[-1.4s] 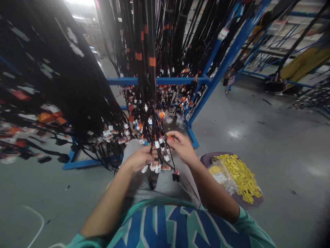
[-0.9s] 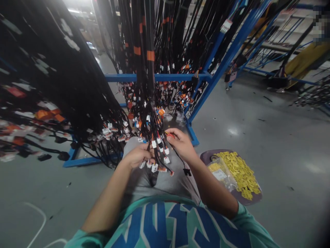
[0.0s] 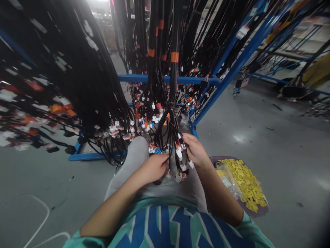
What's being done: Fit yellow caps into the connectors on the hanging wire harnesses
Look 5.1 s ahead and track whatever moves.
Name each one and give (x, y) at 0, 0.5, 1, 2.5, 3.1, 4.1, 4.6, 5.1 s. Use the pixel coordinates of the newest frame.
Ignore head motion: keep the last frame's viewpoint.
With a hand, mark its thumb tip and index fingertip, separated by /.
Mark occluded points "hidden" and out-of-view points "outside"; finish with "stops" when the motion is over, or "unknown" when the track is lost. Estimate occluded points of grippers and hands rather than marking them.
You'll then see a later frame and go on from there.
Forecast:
black wire harness with orange tape and coloured connectors: (172, 130) (175, 127) (169, 128) (165, 126) (161, 126) (163, 127) (168, 123) (171, 119)
left hand: (163, 163)/(171, 163) (168, 151)/(171, 136) (164, 151)/(161, 159) (159, 143)/(159, 148) (161, 138)/(166, 145) (176, 156)/(173, 155) (176, 146)/(176, 151) (177, 145)/(177, 150)
right hand: (182, 137)/(179, 139) (183, 138)/(182, 141) (178, 135)/(177, 138) (178, 130)/(171, 133) (164, 159)/(162, 150) (180, 156)/(179, 156) (241, 195)/(237, 196) (230, 190)/(229, 192)

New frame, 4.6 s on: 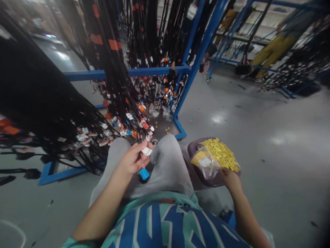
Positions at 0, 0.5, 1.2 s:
right hand: (219, 170)/(217, 171) (212, 168)/(211, 170) (218, 170)/(216, 169)

